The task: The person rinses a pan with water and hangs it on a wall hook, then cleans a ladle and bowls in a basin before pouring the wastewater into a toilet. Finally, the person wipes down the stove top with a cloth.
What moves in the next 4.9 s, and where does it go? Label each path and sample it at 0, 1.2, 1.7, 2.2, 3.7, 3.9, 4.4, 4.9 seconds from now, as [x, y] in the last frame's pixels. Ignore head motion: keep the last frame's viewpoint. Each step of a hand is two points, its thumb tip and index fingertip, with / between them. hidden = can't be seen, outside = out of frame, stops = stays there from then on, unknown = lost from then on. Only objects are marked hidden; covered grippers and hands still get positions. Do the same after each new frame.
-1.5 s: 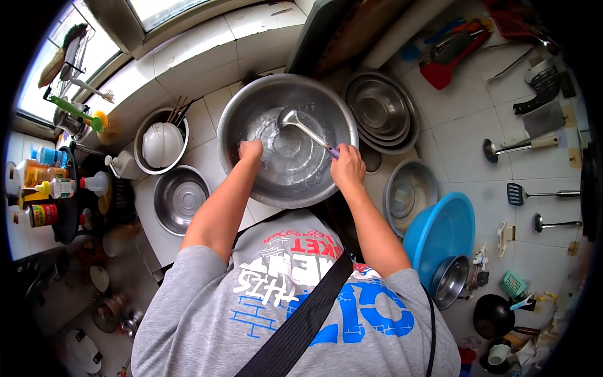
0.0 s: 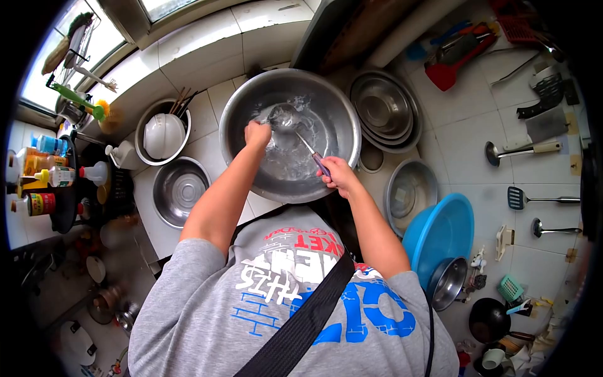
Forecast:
steel ladle with purple handle: [303, 140] [317, 139] [321, 116] [380, 113] [534, 164] [532, 164] [529, 173] [529, 173]
left hand: [265, 127]/[260, 124] [266, 130]/[263, 128] [263, 146]/[263, 144] [304, 121]/[308, 99] [362, 132]/[358, 120] [359, 133]/[355, 121] [353, 127]/[349, 124] [292, 151]/[288, 146]
right hand: [322, 160]/[320, 165] [327, 160]/[327, 164] [349, 158]/[353, 146] [388, 130]/[376, 130] [541, 168]/[537, 163] [537, 167]/[532, 163] [513, 140]/[511, 141] [323, 159]/[325, 150]

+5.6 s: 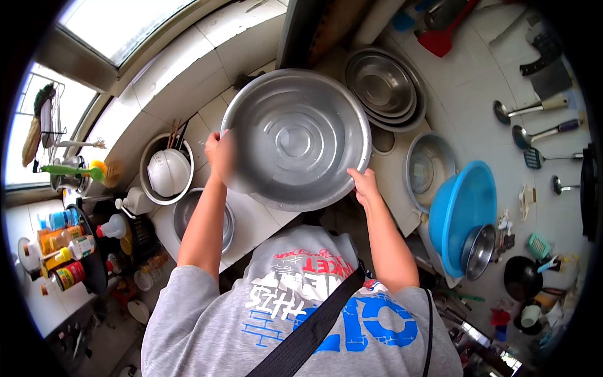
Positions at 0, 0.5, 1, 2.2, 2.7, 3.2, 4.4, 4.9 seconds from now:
large steel basin: [296, 140] [315, 193] [377, 295] [448, 356] [463, 355] [478, 351] [522, 295] [534, 266]
left hand: [227, 130]/[223, 138] [246, 164]/[237, 168] [364, 270]/[353, 269] [467, 338]/[466, 334] [479, 342]/[477, 340] [489, 339]/[487, 338] [523, 296]/[521, 297] [535, 274]/[533, 274]
right hand: [348, 170]/[347, 167] [358, 240]/[356, 237] [383, 336]/[381, 333] [437, 376]/[437, 374] [452, 371]/[451, 370] [472, 365]/[472, 364] [522, 304]/[522, 304] [537, 270]/[537, 270]

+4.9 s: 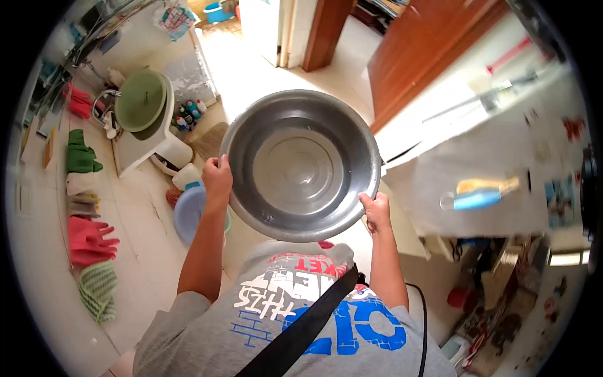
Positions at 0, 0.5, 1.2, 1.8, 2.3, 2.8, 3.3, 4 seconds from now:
large steel basin: [301, 166] [277, 53] [248, 8] [225, 5] [213, 12] [209, 16] stops
left hand: [223, 156]/[221, 163] [224, 57]/[223, 65] [216, 16]/[214, 21] [200, 15]/[200, 18] [191, 22]/[191, 25] [190, 28]/[190, 32] stops
right hand: [359, 194]/[359, 195] [320, 59]/[321, 60] [276, 5]/[276, 7] outside/[248, 0] [233, 6]/[233, 7] [226, 7]/[227, 8] stops

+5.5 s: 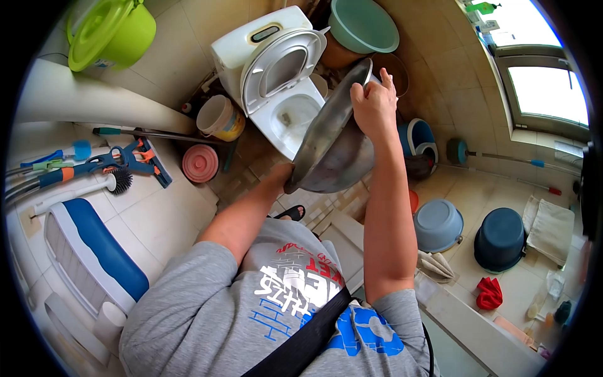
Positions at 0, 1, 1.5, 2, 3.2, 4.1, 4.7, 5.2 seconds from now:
large steel basin: [334, 135] [347, 195] [314, 279] [241, 298] [108, 357] [65, 322] [40, 275] [33, 237]
left hand: [295, 164]/[298, 169] [286, 162]/[277, 162] [257, 271]/[245, 259] [201, 324]/[197, 317] [130, 369]/[131, 368] [77, 330]/[78, 329] [49, 286]/[49, 286] [36, 244]/[37, 244]
right hand: [357, 87]/[361, 95] [377, 234]/[377, 236] [330, 294]/[332, 293] [265, 306]/[265, 304] [106, 341]/[107, 340] [68, 312]/[69, 311] [49, 276]/[51, 276] [42, 246]/[44, 246]

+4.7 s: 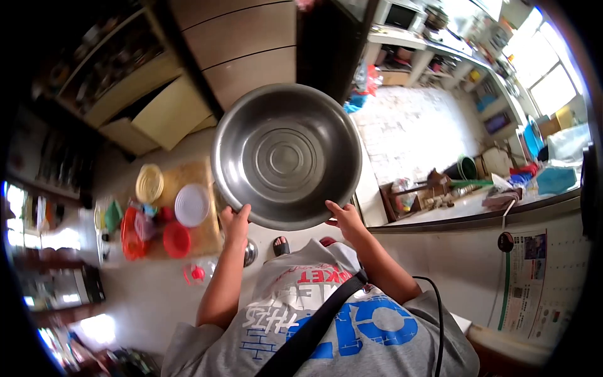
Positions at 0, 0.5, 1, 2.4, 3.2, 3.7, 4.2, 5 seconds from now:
large steel basin: [286, 156] [386, 118] [432, 99] [490, 80] [515, 98] [522, 111] stops
left hand: [247, 205]/[246, 205] [359, 111]/[355, 113] [410, 82]/[408, 83] [482, 66]/[481, 66] [510, 85]/[509, 85] [518, 98]/[517, 98] [526, 104]/[525, 104] [531, 110]/[529, 109]
right hand: [328, 202]/[325, 206] [404, 152]/[400, 155] [444, 116]/[440, 120] [498, 84]/[496, 86] [520, 101]/[519, 101] [530, 107]/[529, 109] [539, 117]/[540, 117] [539, 120]/[537, 119]

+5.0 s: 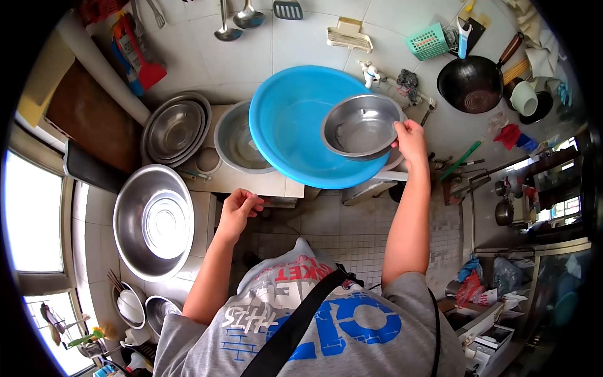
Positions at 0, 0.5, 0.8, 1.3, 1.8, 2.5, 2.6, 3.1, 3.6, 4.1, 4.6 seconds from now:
small steel bowl: [363, 126] [346, 119] [331, 128] [332, 113] [267, 114] [186, 191] [184, 188] [165, 181] [147, 215] [252, 84] [364, 118]
left hand: [254, 194]/[255, 200] [223, 205]/[225, 210] [212, 210]/[214, 215] [186, 223]/[188, 228] [168, 247]/[159, 245] [160, 271]/[146, 272] [160, 271]/[145, 271] [158, 272]/[144, 272] [159, 271]/[144, 270] [164, 241]/[148, 236] [221, 196]/[208, 181]
right hand: [395, 123]/[397, 133] [358, 123]/[366, 125] [346, 134]/[346, 137] [349, 132]/[351, 135] [284, 131]/[288, 134] [189, 195]/[191, 197] [184, 191]/[186, 195] [159, 194]/[168, 197] [154, 227]/[156, 227] [259, 111]/[267, 130] [375, 139]/[376, 143]

